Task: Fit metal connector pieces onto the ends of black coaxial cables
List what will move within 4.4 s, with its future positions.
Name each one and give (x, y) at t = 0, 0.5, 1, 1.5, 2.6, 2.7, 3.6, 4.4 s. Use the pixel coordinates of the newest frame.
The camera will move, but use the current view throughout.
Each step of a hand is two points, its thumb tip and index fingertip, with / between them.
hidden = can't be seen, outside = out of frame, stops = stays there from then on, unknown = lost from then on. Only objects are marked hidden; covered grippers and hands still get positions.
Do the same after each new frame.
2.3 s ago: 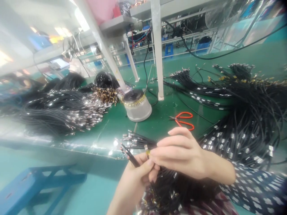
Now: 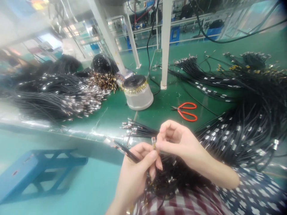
small bunch of black coaxial cables: (134, 158) (134, 158) (134, 158) (133, 159) (134, 158) (134, 157) (135, 155) (145, 152)
left hand: (159, 150)/(155, 157) (160, 149)/(155, 156) (159, 150)/(154, 156) (156, 147)/(154, 157) (154, 146)/(153, 155) (153, 146)/(152, 156) (155, 150)/(155, 160) (173, 165)/(163, 167)
right hand: (154, 144)/(163, 136) (155, 143)/(165, 137) (156, 146)/(166, 139) (154, 145)/(164, 141) (150, 141)/(165, 136) (149, 141)/(163, 135) (151, 149)/(151, 136) (146, 155)/(149, 153)

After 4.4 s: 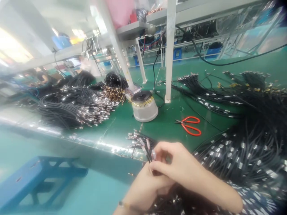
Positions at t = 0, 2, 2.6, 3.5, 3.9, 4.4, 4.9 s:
small bunch of black coaxial cables: (151, 162) hidden (140, 173) (141, 176) (141, 172) (141, 170) (139, 169)
small piece of yellow tape: hidden (149, 112) (162, 162) (161, 162) (160, 163) stops
right hand: (152, 166)/(155, 164) (150, 115)/(152, 115) (162, 162)/(166, 165) (164, 160)/(170, 165) (162, 160)/(168, 166) (159, 159)/(166, 168) (159, 159)/(164, 165)

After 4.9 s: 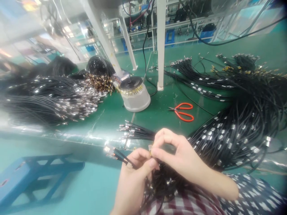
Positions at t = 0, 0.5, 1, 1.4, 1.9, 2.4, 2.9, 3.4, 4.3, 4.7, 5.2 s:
small bunch of black coaxial cables: (130, 163) (135, 158) (145, 160) (145, 163) (138, 165) (140, 168) (141, 169) (140, 168) (142, 169) (138, 166) (140, 164)
small piece of yellow tape: (151, 153) (145, 141) (148, 135) (150, 131) (164, 138) (161, 151) (158, 152) (163, 143) (164, 147) (164, 149) hidden
left hand: (158, 158)/(152, 163) (156, 154)/(159, 164) (168, 162)/(171, 184) (163, 170)/(170, 166) (160, 156)/(158, 159) (159, 157)/(157, 148) (158, 158)/(157, 148) (158, 158)/(156, 148) (161, 159)/(159, 149) (157, 155)/(156, 145) (163, 158)/(166, 161)
right hand: (151, 150)/(156, 155) (153, 142)/(150, 157) (146, 148)/(145, 142) (149, 145)/(156, 148) (165, 141)/(168, 136) (161, 152)/(168, 142) (161, 152)/(169, 143) (164, 144)/(166, 143) (154, 152)/(156, 157) (164, 150)/(170, 143) (179, 113)/(176, 112)

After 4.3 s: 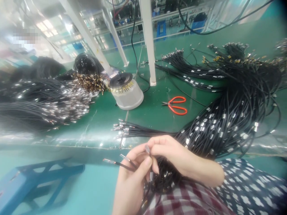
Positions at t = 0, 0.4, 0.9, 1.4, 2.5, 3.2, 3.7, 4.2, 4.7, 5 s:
red-handled scissors: (176, 105) (176, 105) (174, 108) (177, 112) (250, 186) (247, 190) (237, 183) (174, 108) stops
small bunch of black coaxial cables: (135, 168) (131, 165) (133, 162) (136, 171) (187, 182) (188, 185) (185, 184) (141, 175) (138, 171) (137, 172)
small piece of yellow tape: (156, 143) (156, 145) hidden hidden hidden hidden hidden hidden (160, 152) (156, 156)
left hand: (153, 155)/(151, 146) (150, 152)/(149, 142) (156, 155)/(159, 157) (161, 159)/(163, 164) (175, 194)/(185, 180) (182, 203)/(187, 184) (179, 195)/(186, 184) (160, 162)/(161, 164) (155, 156)/(158, 163) (154, 156)/(157, 164)
right hand: (146, 149)/(149, 154) (156, 146)/(162, 139) (172, 107)/(169, 107) (179, 115)/(176, 113) (241, 182)/(248, 181) (234, 186)/(250, 186) (225, 184)/(245, 189) (177, 108)/(175, 105) (160, 155)/(162, 144) (155, 157)/(159, 144)

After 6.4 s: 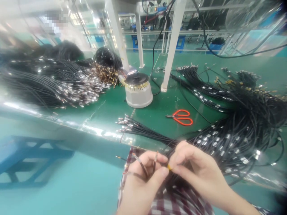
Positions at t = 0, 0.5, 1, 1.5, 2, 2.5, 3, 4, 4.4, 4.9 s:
small bunch of black coaxial cables: (145, 174) (149, 174) (148, 173) (149, 170) (149, 171) (146, 165) (146, 165) (145, 167) (147, 170) (147, 170)
small piece of yellow tape: (170, 168) (171, 172) (174, 172) (173, 172) (172, 166) (166, 159) (170, 161) (167, 161) (168, 154) (170, 162)
left hand: (170, 165)/(166, 163) (173, 170)/(167, 175) (168, 168)/(172, 176) (165, 165)/(167, 174) (170, 165)/(171, 162) (170, 161)/(164, 163) (171, 164)/(165, 169) (170, 162)/(165, 163) (173, 163)/(170, 160) (172, 164)/(165, 163)
right hand: (173, 165)/(176, 169) (177, 169)/(177, 177) (180, 168)/(181, 179) (181, 169)/(182, 178) (179, 164)/(184, 167) (182, 165)/(177, 162) (189, 168)/(180, 163) (176, 154)/(180, 165) (169, 155)/(170, 159) (173, 158)/(176, 170)

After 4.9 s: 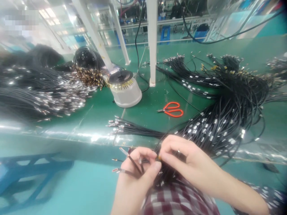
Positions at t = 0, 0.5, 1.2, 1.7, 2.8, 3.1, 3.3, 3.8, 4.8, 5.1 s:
small bunch of black coaxial cables: (136, 170) (133, 165) (137, 164) (130, 164) (128, 164) (128, 164) (127, 164) (125, 166) (124, 168) (126, 166)
small piece of yellow tape: (160, 158) (154, 153) (146, 145) (151, 141) (148, 150) (148, 151) (148, 150) (145, 152) (145, 154) (145, 154)
left hand: (161, 160)/(155, 159) (154, 154)/(151, 160) (161, 158)/(154, 167) (156, 159)/(152, 161) (152, 154)/(150, 158) (153, 156)/(151, 159) (153, 155)/(150, 158) (145, 151)/(147, 166) (150, 158)/(143, 165) (149, 156)/(147, 167)
right hand: (162, 153)/(166, 164) (165, 141)/(158, 146) (143, 150)/(146, 149) (149, 148)/(150, 147) (146, 149)/(153, 156) (148, 151)/(154, 156) (148, 150)/(153, 156) (147, 151)/(152, 157) (147, 150)/(150, 161) (144, 154)/(150, 160)

